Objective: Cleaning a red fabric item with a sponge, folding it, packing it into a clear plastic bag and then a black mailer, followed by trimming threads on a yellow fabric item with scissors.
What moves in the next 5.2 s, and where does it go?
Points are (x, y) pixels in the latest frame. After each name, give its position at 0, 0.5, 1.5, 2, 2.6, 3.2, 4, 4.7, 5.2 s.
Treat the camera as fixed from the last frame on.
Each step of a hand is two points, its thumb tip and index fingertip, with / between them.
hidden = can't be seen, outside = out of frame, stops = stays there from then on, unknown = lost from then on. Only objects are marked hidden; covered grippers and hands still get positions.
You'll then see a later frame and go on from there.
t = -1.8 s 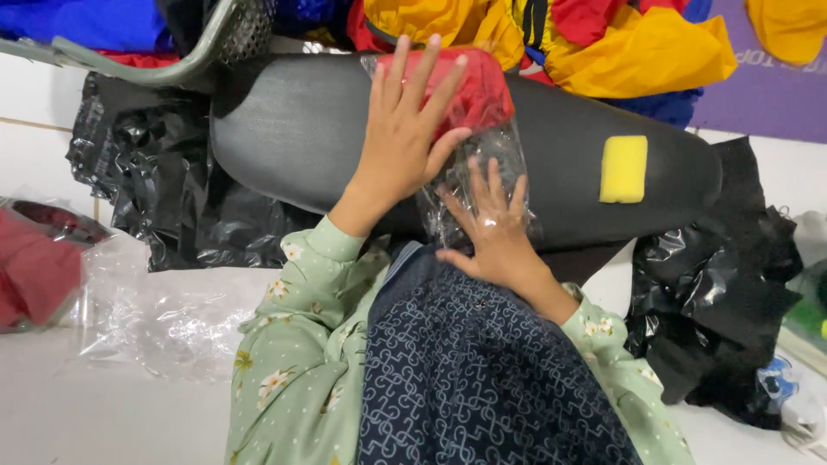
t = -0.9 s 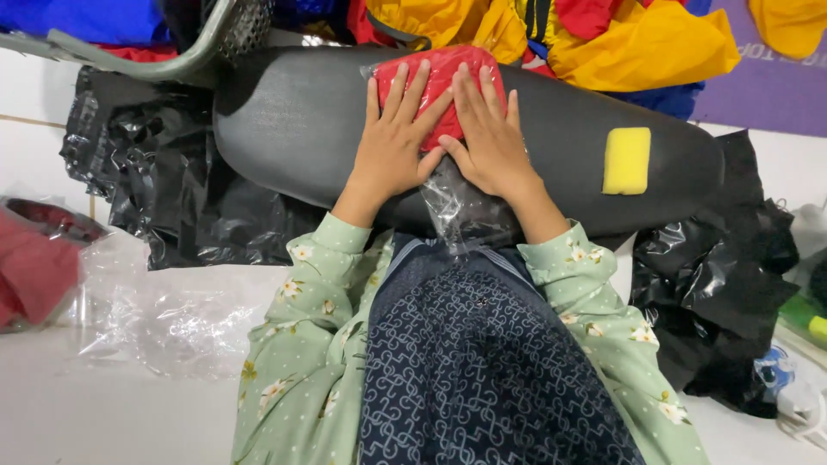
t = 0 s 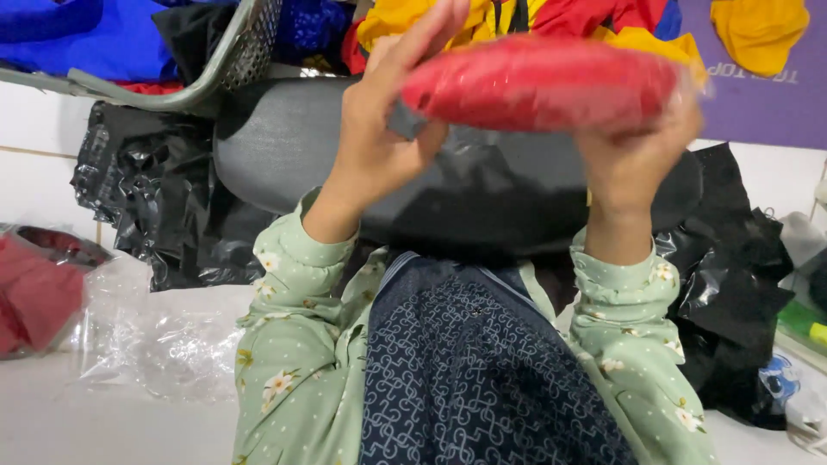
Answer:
red fabric item in clear plastic bag: (543, 88) (470, 248) (455, 176) (447, 169) (446, 166) (439, 177) (455, 191) (467, 186) (467, 205)
black plastic mailer bag: (207, 220) (207, 220) (207, 220) (207, 220) (207, 220) (207, 220) (209, 210) (123, 187) (384, 198)
left hand: (444, 98)/(441, 11) (435, 230)/(445, 217) (471, 187)/(469, 139) (458, 180)/(457, 138) (458, 179)/(454, 138) (367, 209)/(361, 180) (151, 189)/(145, 204) outside/(12, 202) (299, 196)/(319, 177)
right hand: (565, 90)/(618, 66) (491, 242)/(506, 241) (457, 202)/(468, 142) (433, 195)/(452, 139) (432, 191)/(448, 137) (436, 183)/(451, 133) (452, 190)/(458, 145) (476, 180)/(485, 160) (468, 207)/(488, 169)

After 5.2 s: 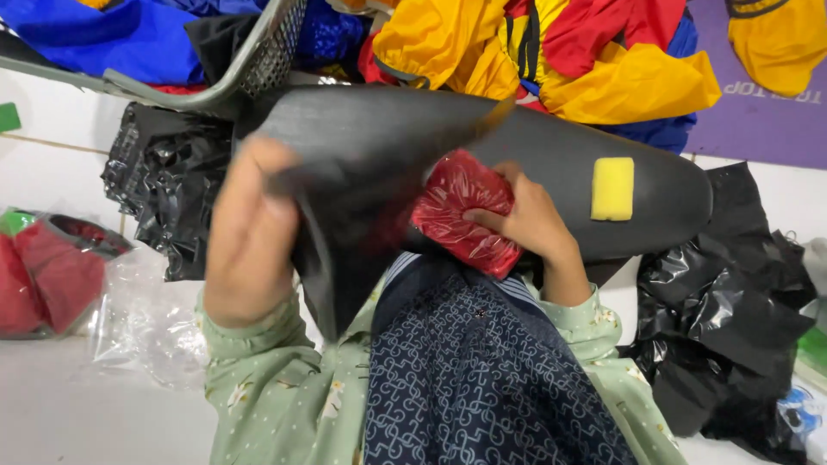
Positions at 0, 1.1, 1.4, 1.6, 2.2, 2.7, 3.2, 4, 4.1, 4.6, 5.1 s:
red fabric item in clear plastic bag: (465, 213) (538, 214) (554, 210) (546, 221) (491, 220) (471, 187) (460, 161) (484, 208) (481, 205) stops
black plastic mailer bag: (362, 194) (345, 132) (371, 152) (375, 160) (378, 153) (356, 159) (341, 148) (377, 157) (375, 156) (380, 155) (398, 144)
left hand: (282, 188)/(305, 172) (414, 142)/(406, 129) (424, 183)/(428, 178) (422, 209)/(425, 207) (436, 231)/(457, 195) (426, 238)/(446, 181) (403, 226)/(432, 179) (461, 206)/(463, 164) (457, 199)/(459, 163) (462, 190)/(469, 174) (468, 251)/(473, 231)
right hand: (465, 215)/(488, 178) (580, 205)/(596, 166) (593, 210)/(624, 161) (587, 216)/(608, 174) (502, 233)/(530, 192) (486, 202)/(482, 183) (426, 214)/(424, 204) (431, 254)/(431, 247) (426, 249)/(425, 244) (441, 251)/(435, 241) (446, 249)/(454, 233)

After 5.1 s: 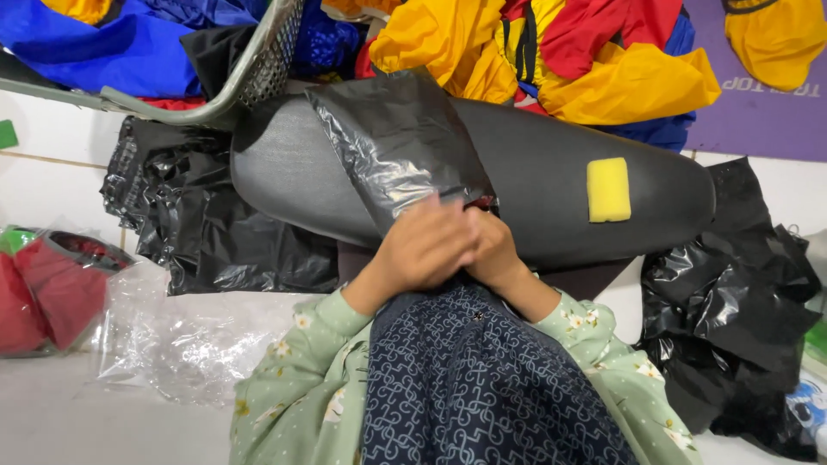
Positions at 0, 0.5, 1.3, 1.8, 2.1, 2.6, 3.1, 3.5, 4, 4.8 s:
red fabric item in clear plastic bag: (483, 203) (458, 209) (418, 219) hidden hidden hidden hidden hidden hidden hidden
black plastic mailer bag: (403, 149) (406, 147) (406, 148) (395, 135) (395, 135) (407, 161) (410, 162) (421, 173) (410, 178) (406, 177)
left hand: (477, 256)/(482, 236) (453, 246)/(450, 234) (444, 257)/(444, 251) (447, 263)/(452, 253) (436, 228)/(435, 216) (442, 273)/(442, 273) (408, 294)/(403, 272) (405, 117)/(405, 73) (408, 139)/(401, 96) (340, 201)/(376, 166)
right hand: (454, 254)/(461, 236) (446, 198)/(444, 205) (437, 210)/(438, 213) (429, 186)/(428, 192) (436, 194)/(436, 198) (429, 258)/(432, 257) (429, 269)/(421, 255) (394, 108)/(388, 68) (402, 149)/(412, 102) (440, 161)/(436, 131)

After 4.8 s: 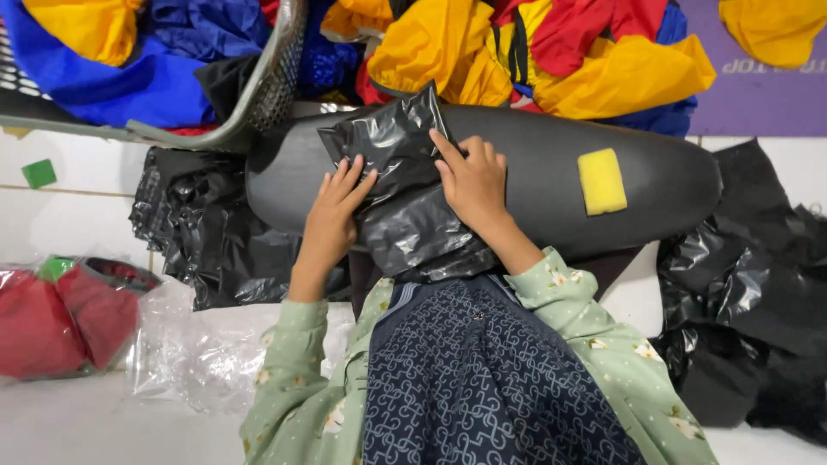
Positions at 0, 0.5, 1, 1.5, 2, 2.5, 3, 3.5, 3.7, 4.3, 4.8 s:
black plastic mailer bag: (407, 181) (457, 192) (456, 186) (469, 181) (465, 172) (463, 170) (476, 169) (489, 160) (489, 161) (492, 168) (497, 215)
left hand: (346, 208)/(377, 172) (387, 246)/(419, 214) (405, 246)/(423, 233) (407, 202)/(383, 182) (467, 210)/(466, 168) (463, 203)/(453, 154) (455, 189)/(454, 145) (453, 194)/(452, 153) (456, 193)/(455, 152) (455, 194)/(431, 147) (427, 180)/(416, 151)
right hand: (439, 164)/(433, 135) (536, 220)/(515, 205) (524, 225)/(512, 211) (517, 198)/(531, 168) (453, 211)/(456, 165) (455, 197)/(461, 151) (464, 177)/(459, 141) (428, 170)/(436, 129) (432, 174)/(437, 128) (448, 169)/(456, 130) (505, 231)/(511, 214)

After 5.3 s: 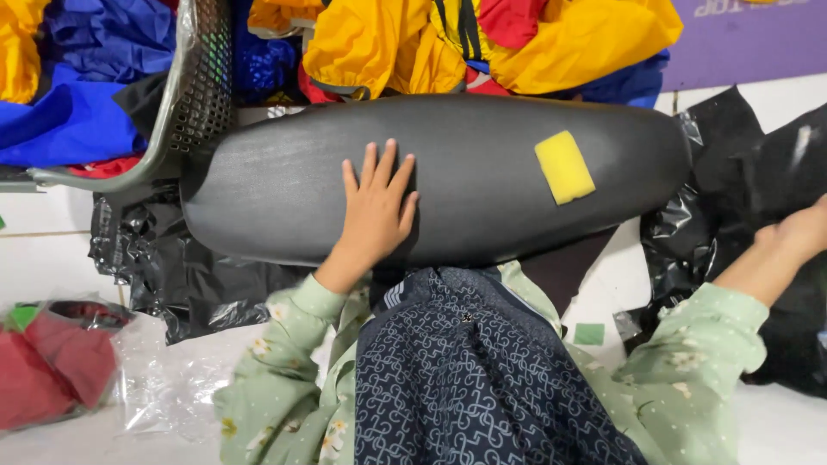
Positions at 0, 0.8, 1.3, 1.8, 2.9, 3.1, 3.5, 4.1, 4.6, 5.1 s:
black plastic mailer bag: (786, 168) (784, 209) stops
yellow fabric item with black trim: (460, 31) outside outside outside outside outside outside outside outside outside
left hand: (414, 194)/(409, 156) (417, 43)/(419, 25) outside outside outside outside outside outside (485, 3)/outside outside
right hand: outside/(821, 169) (482, 45)/(477, 16) outside unknown

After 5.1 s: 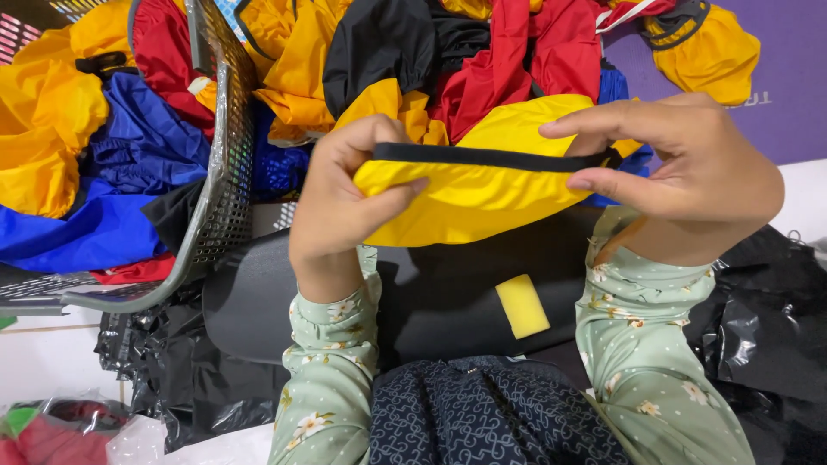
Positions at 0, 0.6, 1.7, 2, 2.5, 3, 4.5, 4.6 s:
yellow fabric item with black trim: (488, 174) (514, 152) (534, 181) (531, 179) (514, 200) (511, 186) (568, 212) (567, 200)
left hand: (426, 176)/(390, 181) (515, 202)/(500, 178) (517, 259)/(498, 171) (500, 194)/(496, 186) (506, 199)/(464, 192) (454, 163)/(414, 135) (405, 227)/(389, 223) (404, 218)/(389, 212)
right hand: (576, 185)/(555, 133) (513, 193)/(493, 166) (490, 196)/(498, 185) (510, 184)/(516, 174) (549, 188)/(552, 168) (554, 179)/(543, 170) (634, 145)/(608, 149) (628, 135)/(605, 124)

